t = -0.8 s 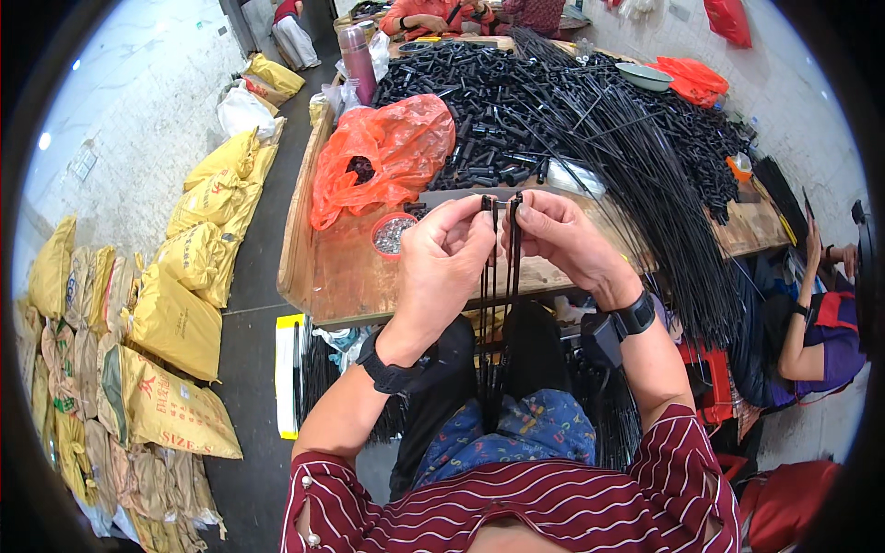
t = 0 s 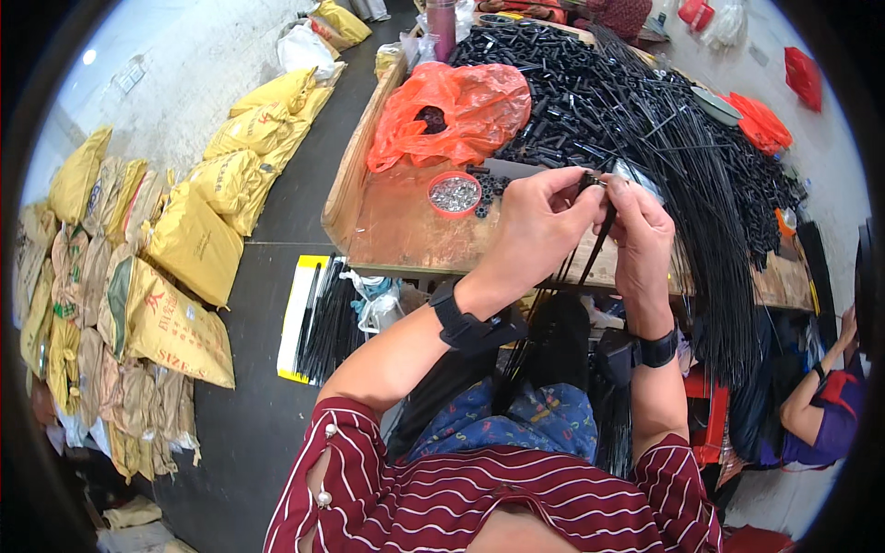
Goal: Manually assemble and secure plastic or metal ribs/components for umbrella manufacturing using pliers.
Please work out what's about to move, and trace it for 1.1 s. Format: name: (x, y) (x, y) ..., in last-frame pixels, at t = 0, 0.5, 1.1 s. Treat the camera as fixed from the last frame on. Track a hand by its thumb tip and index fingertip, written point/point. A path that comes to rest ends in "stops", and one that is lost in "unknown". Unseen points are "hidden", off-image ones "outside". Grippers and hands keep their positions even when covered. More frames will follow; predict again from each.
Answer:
bundle of black umbrella ribs: (556, 283) (577, 282) (580, 285)
left hand: (596, 190)/(596, 193) (565, 186)/(554, 168) (476, 211)/(473, 201)
right hand: (615, 182)/(595, 183) (641, 189)/(625, 203) (645, 191)/(628, 202)

